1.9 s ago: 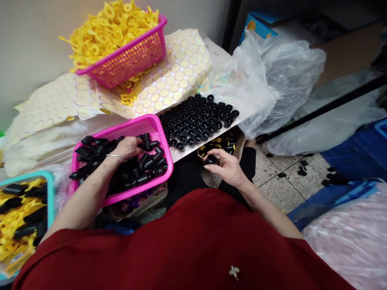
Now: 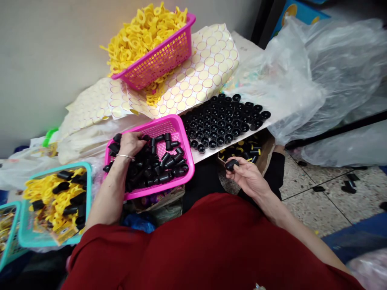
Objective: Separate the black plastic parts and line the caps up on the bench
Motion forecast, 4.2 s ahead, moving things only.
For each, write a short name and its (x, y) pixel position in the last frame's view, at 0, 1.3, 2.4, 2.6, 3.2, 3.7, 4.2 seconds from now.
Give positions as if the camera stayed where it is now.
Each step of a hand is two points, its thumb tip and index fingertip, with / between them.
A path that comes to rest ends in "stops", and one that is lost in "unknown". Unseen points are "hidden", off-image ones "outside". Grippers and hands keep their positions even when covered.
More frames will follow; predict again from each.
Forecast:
black plastic cap: hidden hidden (160, 175) (179, 183) (207, 173) (208, 170) (269, 174)
black plastic part: hidden hidden hidden hidden hidden (143, 166) (240, 181)
left hand: (145, 142)/(144, 138) (213, 152)/(207, 154) (162, 173)/(164, 165) (187, 193)/(178, 156) (147, 168)/(138, 162) (154, 164)/(147, 158) (250, 195)/(244, 175)
right hand: (232, 165)/(230, 159) (201, 162)/(206, 140) (199, 162)/(190, 155) (194, 185)/(189, 164) (205, 182)/(203, 168) (211, 182)/(205, 163) (269, 181)/(269, 165)

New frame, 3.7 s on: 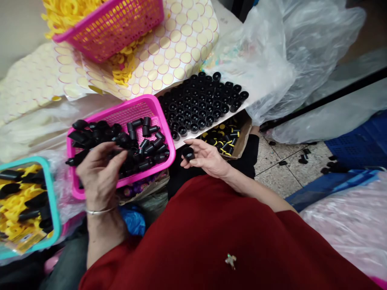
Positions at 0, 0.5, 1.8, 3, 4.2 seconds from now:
black plastic cap: (188, 152) (245, 151) (264, 166) (240, 164) (177, 141)
black plastic part: (114, 154) (219, 160) (242, 163) (230, 162) hidden
left hand: (128, 151)/(118, 145) (228, 172)/(223, 154) (253, 178)/(250, 162) (243, 170)/(246, 162) (126, 153)/(122, 151)
right hand: (191, 164)/(186, 146) (245, 157)/(246, 143) (260, 172)/(269, 162) (239, 168)/(243, 157) (179, 145)/(179, 148)

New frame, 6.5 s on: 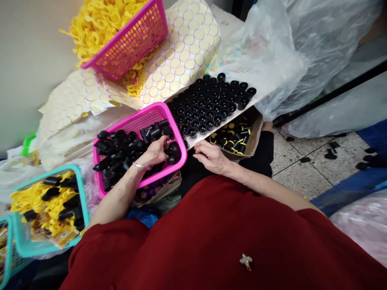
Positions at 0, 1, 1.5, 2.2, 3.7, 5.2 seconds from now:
pink basket of black parts: (139, 149) (139, 149) (139, 149) (139, 149) (139, 149) (117, 157)
left hand: (168, 157)/(171, 144) (173, 155)/(167, 137) (168, 131)/(170, 141) (156, 127)/(167, 134) (172, 139)/(171, 140) (124, 192)/(116, 198)
right hand: (195, 154)/(197, 157) (173, 159)/(169, 146) (177, 149)/(170, 141) (176, 154)/(172, 143) (172, 155)/(175, 141) (176, 155)/(177, 147)

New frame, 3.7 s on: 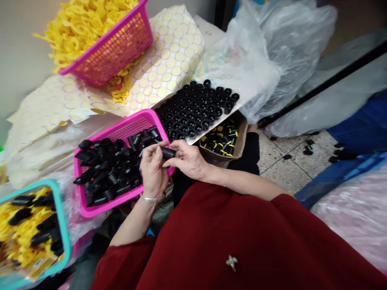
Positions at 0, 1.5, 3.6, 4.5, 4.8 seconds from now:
pink basket of black parts: (121, 163) (85, 180) (230, 186) (240, 166) (240, 166)
black plastic cap: hidden hidden hidden (191, 155) (200, 153)
left hand: (160, 147)/(160, 148) (110, 206)/(100, 214) (189, 167)/(186, 169) (195, 160)/(189, 148) (207, 158)/(199, 144)
right hand: (161, 163)/(164, 149) (165, 163)/(166, 155) (294, 205)/(287, 192) (215, 164)/(214, 158) (228, 160)/(223, 161)

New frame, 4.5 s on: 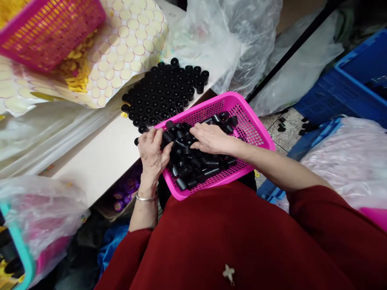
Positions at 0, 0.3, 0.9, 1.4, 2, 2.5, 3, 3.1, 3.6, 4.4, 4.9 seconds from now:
black plastic cap: (166, 138) (175, 130) (176, 119) (197, 123) (213, 128) (213, 138) (117, 135) (122, 140) (135, 122) stops
black plastic part: hidden hidden hidden (213, 133) (224, 129) hidden hidden hidden hidden hidden hidden
black plastic cap: hidden hidden hidden hidden hidden hidden hidden hidden (206, 131) (216, 133) (233, 134)
left hand: (172, 143)/(164, 131) (180, 134)/(170, 122) (161, 111)/(173, 118) (184, 117)/(192, 118) (207, 126)/(208, 125) (213, 147)/(209, 133) (128, 138)/(111, 134) (129, 141)/(114, 138) (131, 130)/(122, 127) (188, 148)/(198, 145) (205, 150)/(206, 150)
right hand: (193, 144)/(192, 138) (206, 138)/(201, 140) (207, 131)/(200, 131) (209, 137)/(205, 132) (225, 135)/(222, 122) (210, 144)/(203, 123) (208, 141)/(200, 138) (205, 141)/(201, 141) (209, 130)/(200, 133) (222, 138)/(209, 141) (229, 135)/(224, 132)

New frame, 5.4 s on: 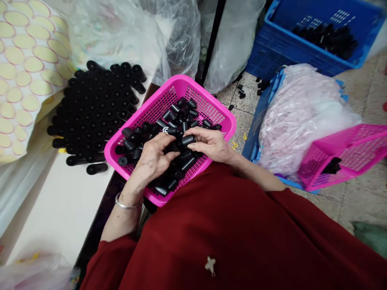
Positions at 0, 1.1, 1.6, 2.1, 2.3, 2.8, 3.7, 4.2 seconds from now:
black plastic cap: (188, 140) (176, 144) (57, 179) (61, 163) stops
black plastic part: hidden hidden hidden hidden (188, 142) (191, 143) (196, 136) (224, 127)
left hand: (179, 151)/(181, 142) (184, 148)/(182, 134) (93, 155)/(84, 159) unknown
right hand: (189, 146)/(183, 137) (182, 156)/(172, 134) (187, 158)/(187, 157) (185, 157)/(181, 148) (187, 150)/(182, 143) (189, 148)/(183, 142) (191, 141)/(187, 134) (217, 131)/(218, 122)

